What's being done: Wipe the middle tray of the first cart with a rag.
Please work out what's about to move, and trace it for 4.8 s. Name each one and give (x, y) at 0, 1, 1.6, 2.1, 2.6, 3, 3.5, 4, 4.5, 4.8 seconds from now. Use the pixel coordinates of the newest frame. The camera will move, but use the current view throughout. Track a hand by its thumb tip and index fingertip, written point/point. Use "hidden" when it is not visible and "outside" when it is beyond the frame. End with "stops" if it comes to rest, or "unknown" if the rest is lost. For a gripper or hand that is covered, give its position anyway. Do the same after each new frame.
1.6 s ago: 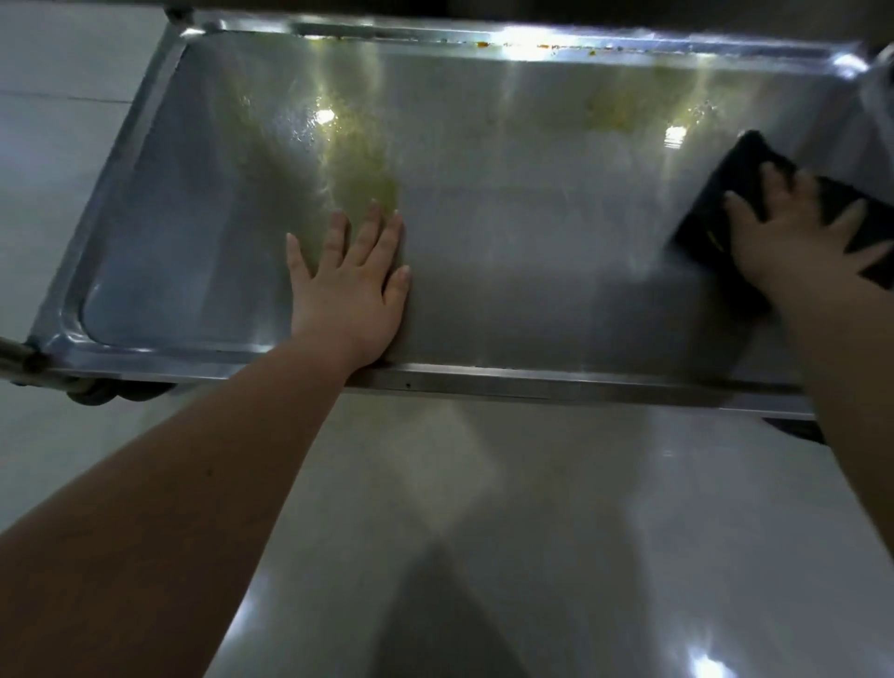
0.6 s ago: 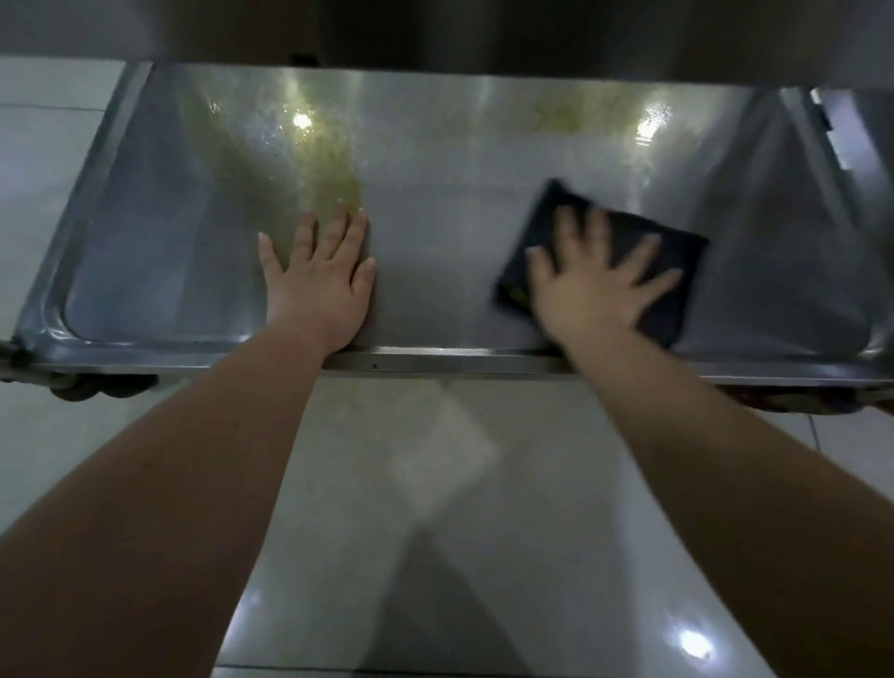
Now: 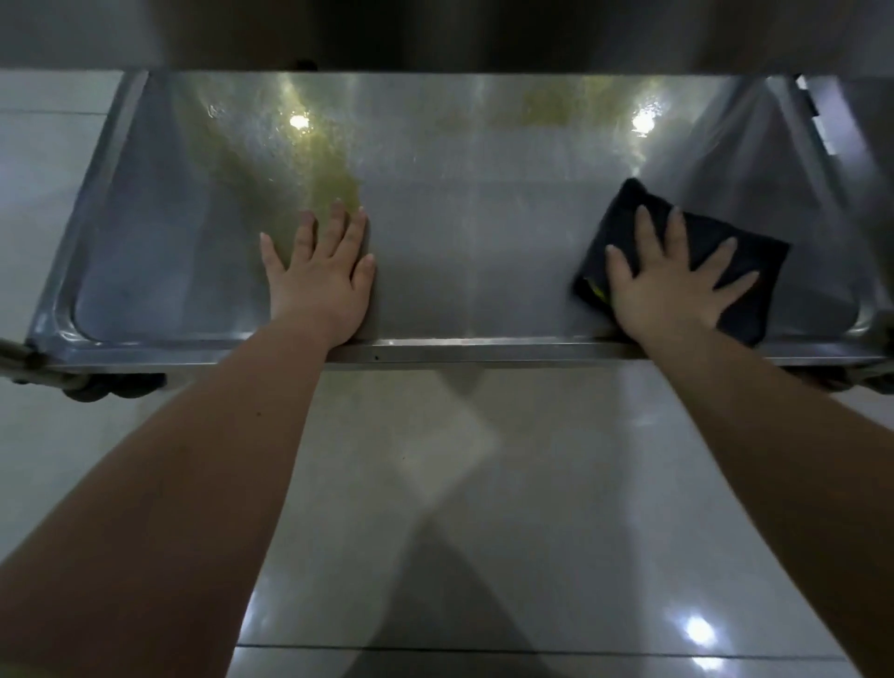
black rag: (680, 266) (253, 255) (272, 271) (276, 274) (133, 284) (263, 241) (254, 185) (162, 171) (339, 171) (150, 193)
left hand: (365, 253)/(356, 208) (320, 255)/(288, 204) (342, 284)/(304, 225) (364, 267)/(327, 219) (216, 283)/(182, 232) (327, 259)/(302, 200) (333, 184)/(291, 140) (242, 173)/(202, 134) (396, 180)/(363, 145) (224, 197)/(191, 154)
right hand: (612, 245)/(648, 210) (500, 283)/(519, 229) (502, 286)/(523, 234) (405, 235)/(412, 193) (376, 261)/(399, 213) (379, 263)/(402, 215) (379, 262)/(401, 214) (375, 262)/(400, 211) (371, 271)/(392, 217) (366, 266)/(387, 213)

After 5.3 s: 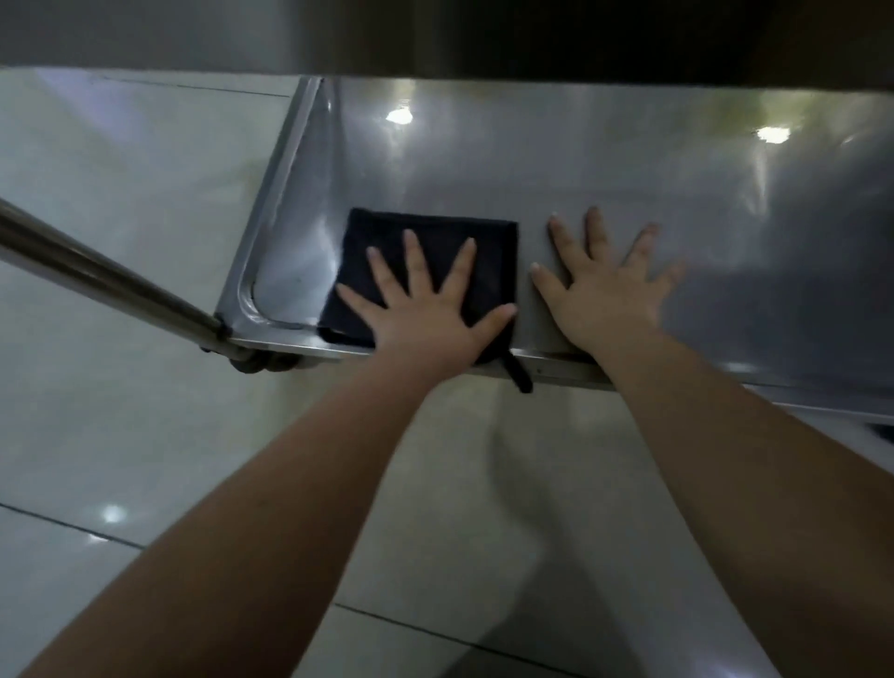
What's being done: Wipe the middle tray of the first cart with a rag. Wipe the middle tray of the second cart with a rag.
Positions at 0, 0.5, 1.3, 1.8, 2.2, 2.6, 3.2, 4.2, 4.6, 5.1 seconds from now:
black rag: (425, 284) (393, 289) (707, 310) (858, 316) outside (776, 358) (779, 384) hidden hidden hidden
left hand: (511, 304)/(465, 237) (477, 303)/(429, 237) (560, 289)/(555, 243) (554, 290)/(558, 246) (555, 291)/(558, 245) (565, 293)/(565, 255) (733, 309)/(720, 300) unknown
right hand: (534, 267)/(556, 217) (762, 333)/(773, 273) (648, 307)/(661, 244) (777, 301)/(810, 245) (835, 321)/(868, 261) (697, 361)/(716, 292) (855, 343)/(869, 340) unknown

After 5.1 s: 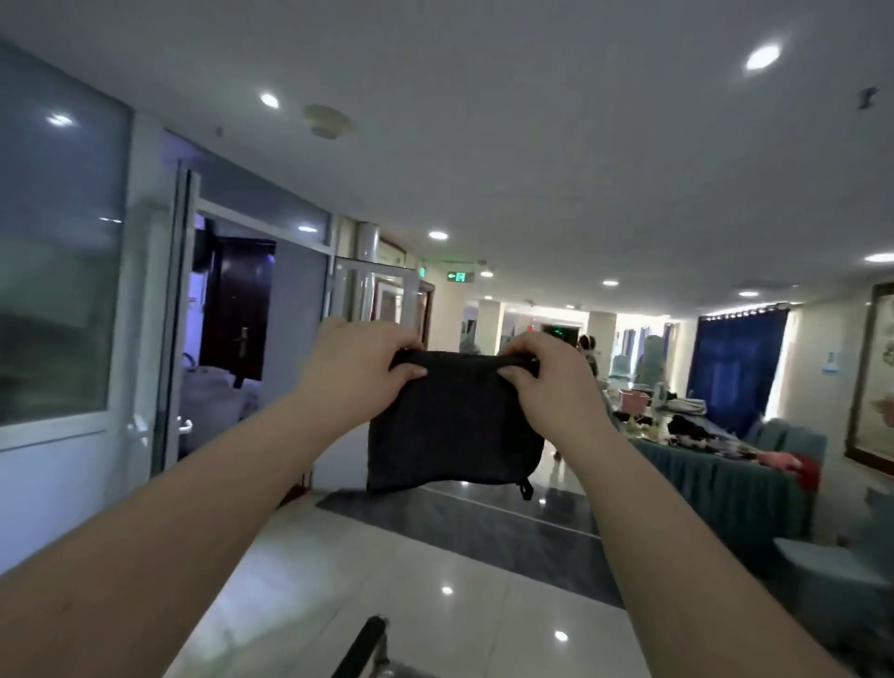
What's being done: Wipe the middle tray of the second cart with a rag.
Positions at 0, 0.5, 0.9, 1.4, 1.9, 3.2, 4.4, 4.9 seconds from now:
black rag: (455, 419) (180, 429) (193, 412) (256, 403) (376, 408) (569, 550) outside outside
left hand: (424, 357)/(422, 350) (153, 379)/(154, 374) (175, 380)/(175, 376) (249, 383)/(248, 382) (371, 400)/(371, 397) (589, 547)/(590, 545) outside outside
right hand: (503, 366)/(495, 361) (218, 382)/(212, 378) (222, 385)/(219, 383) (281, 387)/(280, 388) (390, 401)/(390, 400) (564, 554)/(565, 553) outside outside

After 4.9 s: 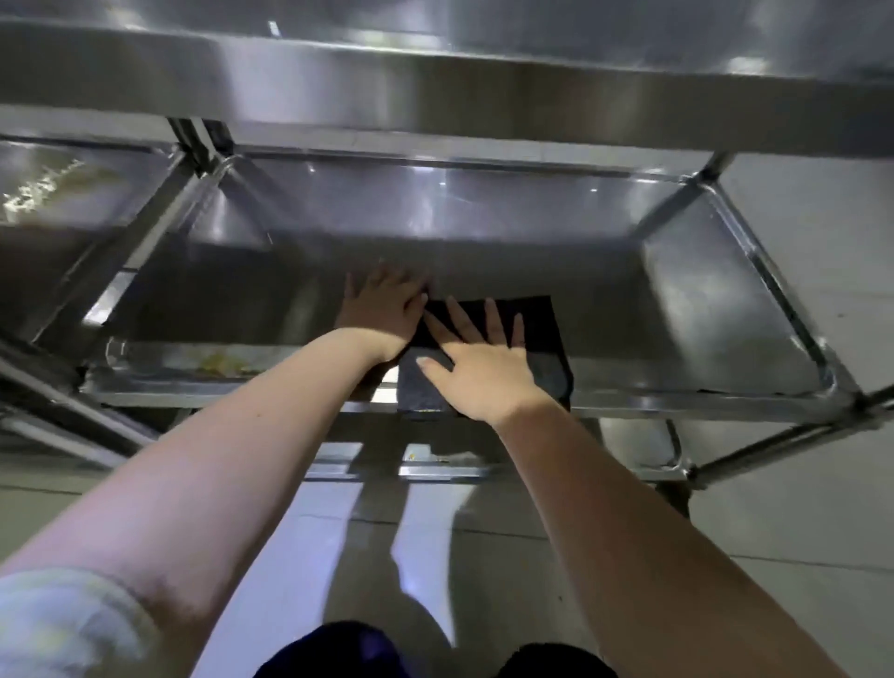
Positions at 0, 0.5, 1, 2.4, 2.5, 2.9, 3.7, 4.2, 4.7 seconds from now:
black rag: (485, 354) (631, 334) (696, 332) (675, 349) (564, 350) (770, 361) (646, 338) (428, 331) (271, 306)
left hand: (419, 293)/(425, 272) (471, 296)/(475, 266) (480, 303)/(476, 266) (478, 302)/(475, 268) (476, 301)/(474, 267) (479, 302)/(476, 270) (341, 289)/(344, 257) (420, 291)/(413, 246) (360, 311)/(329, 267)
right hand: (422, 354)/(425, 310) (569, 317)/(587, 280) (631, 316)/(652, 286) (612, 336)/(629, 296) (510, 353)/(515, 308) (702, 345)/(723, 310) (582, 316)/(616, 286) (503, 308)/(513, 283) (494, 319)/(502, 285)

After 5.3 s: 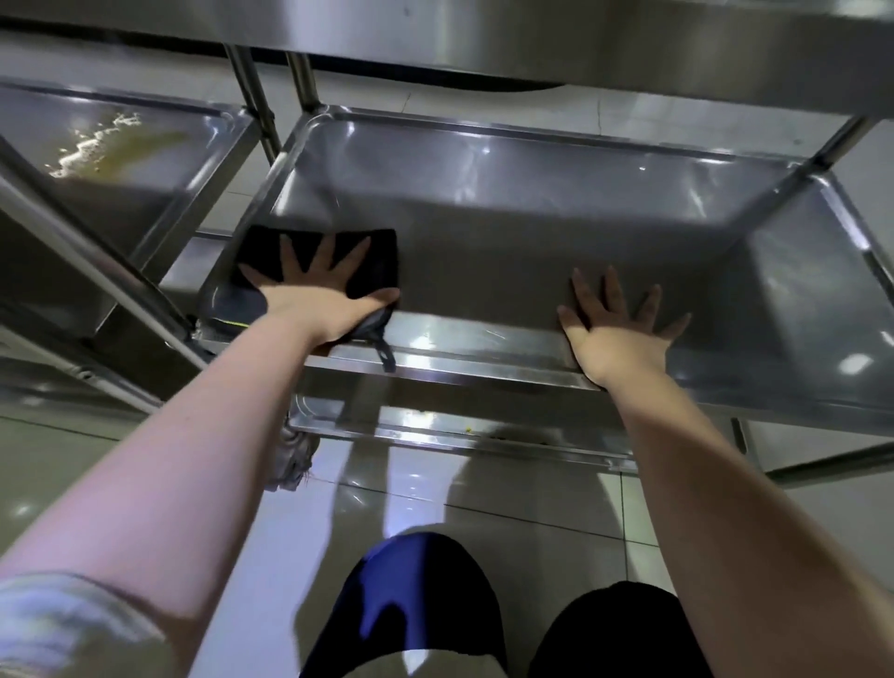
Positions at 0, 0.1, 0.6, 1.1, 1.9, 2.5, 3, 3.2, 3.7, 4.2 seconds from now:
black rag: (310, 282) (393, 291) (290, 294) (349, 310) (277, 284) (474, 304) (440, 325) (391, 331) (535, 360) (565, 376)
left hand: (401, 293)/(371, 247) (480, 312)/(449, 255) (376, 307)/(345, 256) (433, 327)/(400, 270) (363, 294)/(323, 247) (559, 328)/(529, 270) (529, 347)/(494, 285) (472, 350)/(440, 291) (624, 387)/(585, 327) (544, 310)/(534, 299)
right hand: (560, 309)/(575, 275) (560, 307)/(575, 275) (562, 307)/(575, 274) (563, 306)/(577, 273) (675, 324)/(694, 289) (682, 330)/(699, 296) (581, 336)/(593, 293) (586, 339)/(602, 296) (632, 307)/(634, 288) (615, 334)/(622, 316)

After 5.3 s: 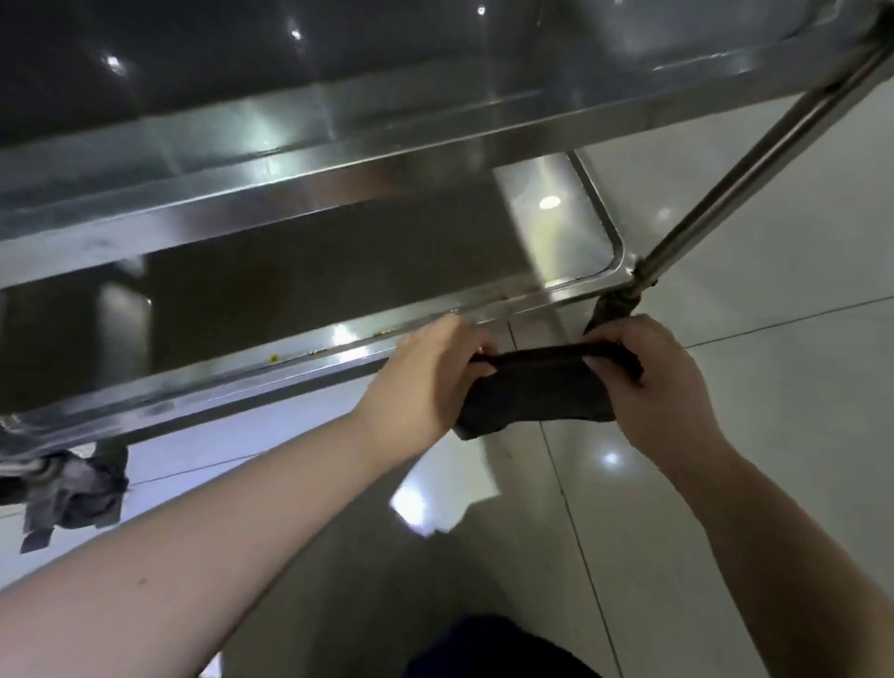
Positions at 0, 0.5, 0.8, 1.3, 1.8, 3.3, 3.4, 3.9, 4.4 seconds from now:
black rag: (542, 386) (512, 247) (508, 279) (512, 212) (535, 258) (563, 274) (492, 292) (471, 295) (448, 284)
left hand: (482, 356)/(486, 357) (399, 286)/(391, 248) (391, 269)/(382, 234) (391, 269)/(382, 234) (390, 266)/(379, 231) (396, 268)/(387, 234) (393, 268)/(386, 234) (266, 302)/(259, 266) (260, 301)/(254, 266)
right hand: (593, 355)/(580, 342) (474, 279)/(474, 237) (465, 306)/(471, 260) (457, 216)/(477, 177) (490, 276)/(495, 231) (511, 290)/(522, 244) (452, 318)/(457, 266) (431, 320)/(436, 268) (412, 310)/(415, 261)

